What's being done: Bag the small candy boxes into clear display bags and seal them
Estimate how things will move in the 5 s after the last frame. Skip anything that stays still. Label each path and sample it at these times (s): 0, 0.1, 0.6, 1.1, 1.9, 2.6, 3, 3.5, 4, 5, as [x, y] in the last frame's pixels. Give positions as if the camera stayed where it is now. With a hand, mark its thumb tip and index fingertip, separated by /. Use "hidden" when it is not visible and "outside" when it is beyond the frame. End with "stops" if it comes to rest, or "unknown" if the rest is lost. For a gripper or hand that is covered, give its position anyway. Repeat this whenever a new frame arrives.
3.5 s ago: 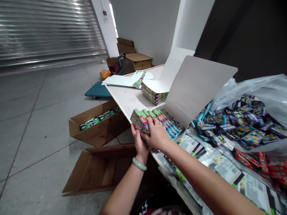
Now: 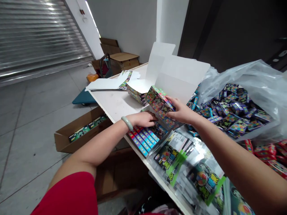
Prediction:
filled pack of colorful candy boxes: [161, 107] [159, 110] [153, 113] [161, 113] stops
clear display bag with green-black header: hidden hidden hidden hidden [217, 180] [218, 173] [220, 178] outside [280, 208] outside
left hand: [156, 124]/[159, 121] [150, 127]/[155, 126] [148, 127]/[150, 125] [142, 114]/[144, 108] unknown
right hand: [167, 114]/[165, 97] [163, 115]/[160, 99] [156, 121]/[154, 107] [158, 131]/[158, 121] outside/[230, 213] [230, 166]/[228, 155] [231, 162]/[231, 161] outside outside outside

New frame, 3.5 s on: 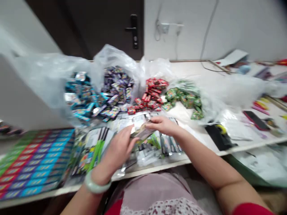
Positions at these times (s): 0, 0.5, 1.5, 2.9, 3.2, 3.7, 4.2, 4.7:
clear display bag with green-black header: [142, 128] [131, 131] [146, 160] [140, 168] [139, 170] [144, 161] [138, 146] [138, 149]
white sticker sheet: [194, 129] [194, 129] [194, 129] [194, 129] [194, 129] [194, 129] [194, 129] [195, 137]
left hand: [136, 136]/[138, 127] [131, 131]/[128, 128] [130, 137]/[133, 134] [129, 140]/[128, 142] [126, 149]/[128, 149] [133, 139]/[133, 136] [133, 123]/[132, 122] [187, 128]/[189, 127]
right hand: [145, 127]/[147, 129] [141, 137]/[143, 124] [151, 141]/[150, 130] [139, 139]/[142, 141] [141, 147]/[140, 147] [150, 141]/[146, 135] [207, 142]/[204, 140] [205, 142]/[205, 139]

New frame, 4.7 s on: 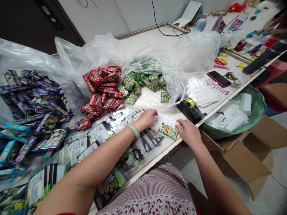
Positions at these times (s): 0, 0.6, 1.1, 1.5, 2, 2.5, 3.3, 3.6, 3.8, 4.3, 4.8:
white sticker sheet: [167, 124] [163, 123] [159, 116] [150, 122] [138, 147] [137, 157] [131, 158] [134, 158] [135, 161] [134, 155] [134, 161]
left hand: [156, 120]/[158, 117] [155, 119]/[154, 117] [150, 114]/[149, 112] [140, 120]/[137, 111] [125, 134]/[124, 131] [124, 138]/[122, 137] [122, 140]/[123, 140] [124, 140]/[125, 143] [123, 139]/[124, 143] [125, 141]/[125, 140] [126, 141]/[125, 141]
right hand: [177, 125]/[177, 121] [175, 124]/[175, 117] [172, 114]/[174, 106] [164, 118]/[163, 111] [155, 126]/[154, 126] [153, 131]/[156, 135] [146, 141]/[147, 134] [143, 138]/[147, 141] [144, 139]/[145, 140] [145, 137]/[147, 139] [144, 138]/[144, 139]

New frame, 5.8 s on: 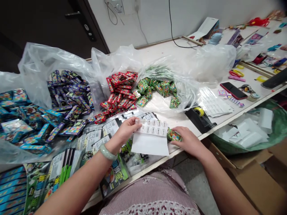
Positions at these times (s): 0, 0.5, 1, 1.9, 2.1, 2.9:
clear display bag with green-black header: [110, 168] [110, 168] [110, 168] [110, 168] [108, 174] [91, 205]
white sticker sheet: [151, 136] [169, 133] [172, 132] [162, 139] stops
left hand: [144, 125]/[140, 124] [162, 123]/[161, 121] [163, 122]/[166, 123] [93, 139]/[94, 134] [100, 152]/[100, 147] [84, 179]/[86, 175]
right hand: [172, 138]/[171, 131] [179, 137]/[174, 131] [188, 126]/[186, 126] [140, 144]/[137, 136] [111, 145]/[106, 134] [79, 175]/[91, 172]

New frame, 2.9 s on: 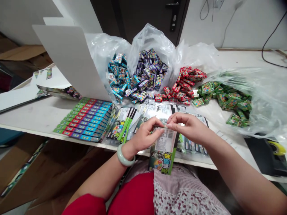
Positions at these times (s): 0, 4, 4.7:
clear display bag with green-black header: [163, 149] [152, 120] [153, 123]
green candy box: hidden [233, 99] [175, 124]
left hand: [163, 130]/[163, 129] [141, 118]/[135, 113] [171, 134]/[170, 119]
right hand: [167, 125]/[171, 129] [233, 101]/[243, 91] [178, 123]/[184, 115]

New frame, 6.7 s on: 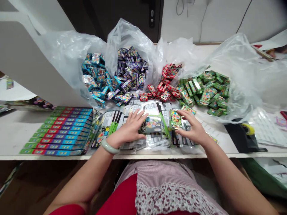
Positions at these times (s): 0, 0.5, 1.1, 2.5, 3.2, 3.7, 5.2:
clear display bag with green-black header: [147, 124] [145, 126] [142, 127] [138, 126] [131, 124] [129, 124] [138, 130]
green candy box: [176, 119] [169, 123] [165, 124] [154, 123] hidden hidden hidden
red candy box: hidden hidden hidden hidden [163, 97] [168, 107] [158, 128]
left hand: [146, 136]/[149, 115] [143, 138]/[145, 114] [141, 139]/[141, 115] [138, 137]/[137, 115] [131, 133]/[127, 113] [130, 134]/[126, 114] [134, 141]/[136, 119]
right hand: [175, 130]/[175, 112] [173, 134]/[167, 114] [166, 135]/[164, 115] [155, 129]/[151, 117] [162, 99]/[162, 94] [173, 108]/[172, 102] [165, 136]/[151, 122]

